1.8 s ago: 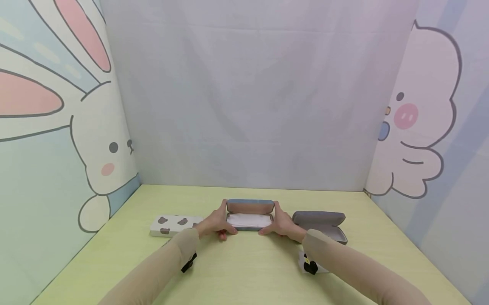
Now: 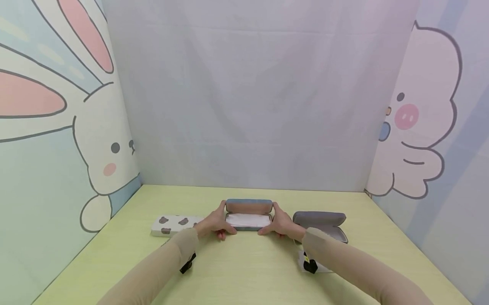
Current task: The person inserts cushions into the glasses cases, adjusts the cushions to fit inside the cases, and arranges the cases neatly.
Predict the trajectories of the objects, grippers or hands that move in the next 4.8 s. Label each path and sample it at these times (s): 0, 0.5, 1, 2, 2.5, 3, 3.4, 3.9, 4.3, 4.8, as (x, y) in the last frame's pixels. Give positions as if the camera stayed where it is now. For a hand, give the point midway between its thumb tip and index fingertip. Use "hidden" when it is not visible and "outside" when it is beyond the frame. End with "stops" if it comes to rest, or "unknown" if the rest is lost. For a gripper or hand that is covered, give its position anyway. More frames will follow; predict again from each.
left hand: (230, 218) (230, 218) (232, 221) (233, 223) (233, 223) (233, 223) (233, 222) (233, 223) (234, 223) (262, 226)
right hand: (266, 218) (266, 218) (264, 221) (263, 222) (263, 222) (264, 221) (263, 222) (263, 224) (265, 223) (289, 208)

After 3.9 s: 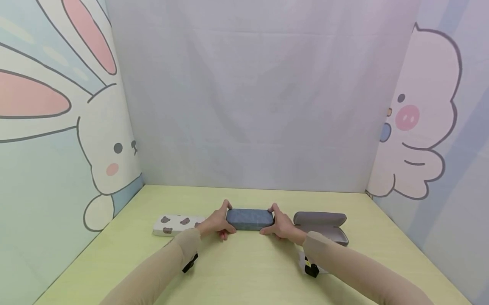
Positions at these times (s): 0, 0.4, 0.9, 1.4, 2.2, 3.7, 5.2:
white folded tissue cushion: (320, 270) (320, 270) (320, 270) (320, 270) (320, 270) (332, 265) (323, 231)
left hand: (233, 223) (235, 223) (262, 225) (292, 255) (304, 263) (312, 271) (304, 235)
right hand: (264, 224) (265, 224) (289, 208) (342, 238) (355, 263) (355, 266) (347, 237)

